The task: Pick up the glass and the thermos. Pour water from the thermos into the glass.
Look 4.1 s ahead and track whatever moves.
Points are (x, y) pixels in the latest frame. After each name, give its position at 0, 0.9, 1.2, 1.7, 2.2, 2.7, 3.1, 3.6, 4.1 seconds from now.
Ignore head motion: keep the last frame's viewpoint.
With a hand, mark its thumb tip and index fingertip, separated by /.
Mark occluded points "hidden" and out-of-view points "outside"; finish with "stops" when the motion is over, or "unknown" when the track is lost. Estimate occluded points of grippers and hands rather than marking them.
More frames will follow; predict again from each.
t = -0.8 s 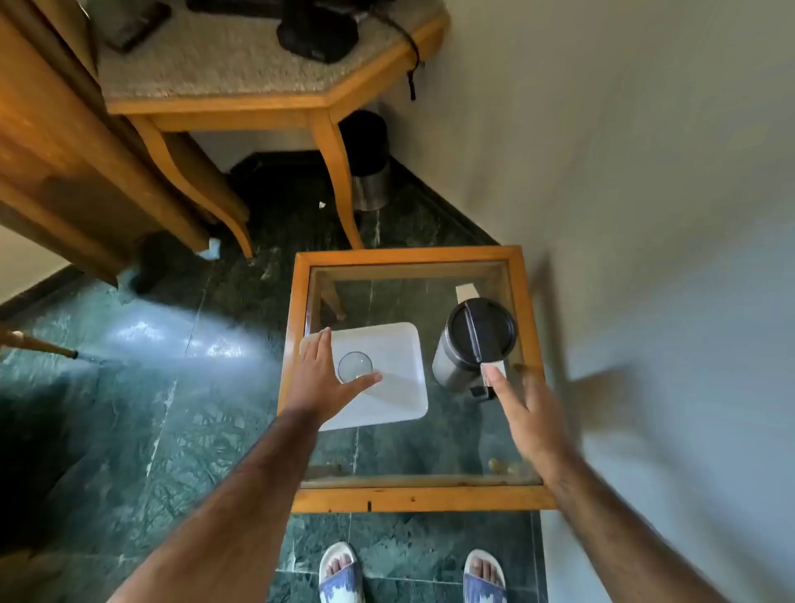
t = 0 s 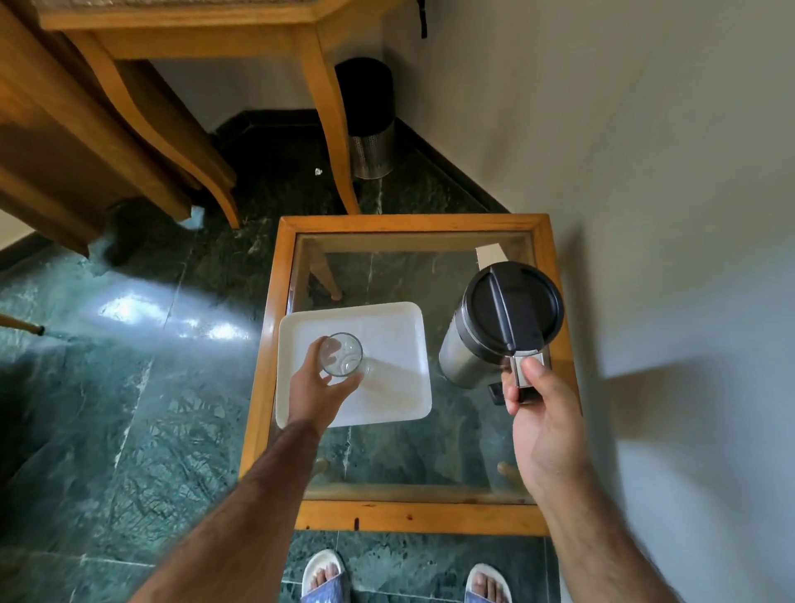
clear drinking glass: (342, 356) (277, 241) hidden hidden hidden hidden hidden hidden hidden
steel thermos with black lid: (497, 326) (654, 217) hidden hidden hidden hidden hidden hidden hidden
left hand: (367, 374)/(338, 342) (332, 298)/(274, 182) unknown

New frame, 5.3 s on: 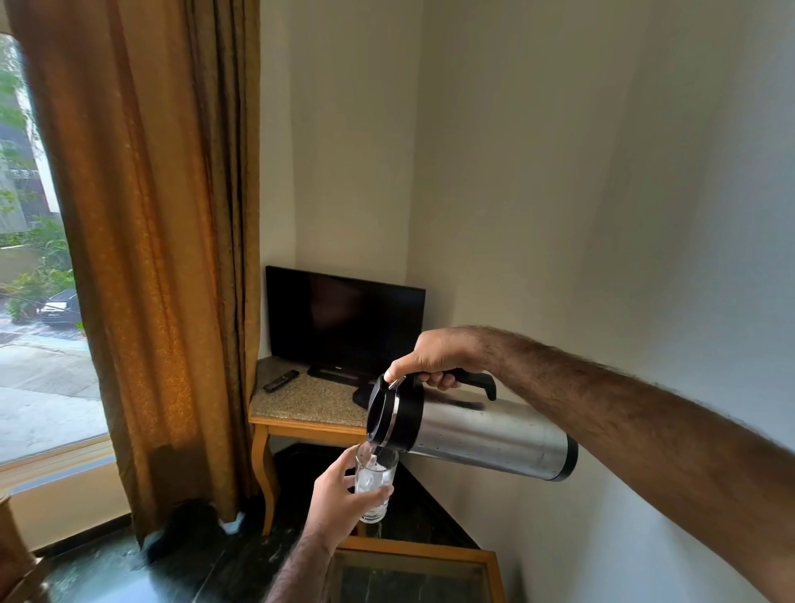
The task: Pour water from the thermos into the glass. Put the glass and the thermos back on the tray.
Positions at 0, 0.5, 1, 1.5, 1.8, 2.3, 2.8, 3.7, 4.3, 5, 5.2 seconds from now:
clear drinking glass: (375, 481) (374, 482) (375, 481) (376, 481) (376, 481) (376, 478) (372, 472) (374, 498) (374, 581) outside outside
steel thermos with black lid: (472, 431) (471, 433) (472, 431) (473, 432) (474, 434) (469, 442) (457, 464) (461, 500) (461, 557) (451, 602) outside
left hand: (392, 496)/(374, 451) (392, 492)/(373, 447) (393, 491)/(376, 445) (393, 492)/(375, 447) (392, 493)/(374, 446) (394, 491)/(374, 447) (390, 487)/(369, 440) (391, 518)/(372, 481) outside/(374, 570) outside outside
right hand: (385, 377)/(425, 378) (387, 379)/(425, 381) (388, 379)/(427, 376) (389, 377)/(428, 376) (390, 379)/(429, 379) (398, 380)/(436, 383) (426, 371)/(464, 397) (490, 478)/(479, 495) (488, 561)/(477, 564) outside outside

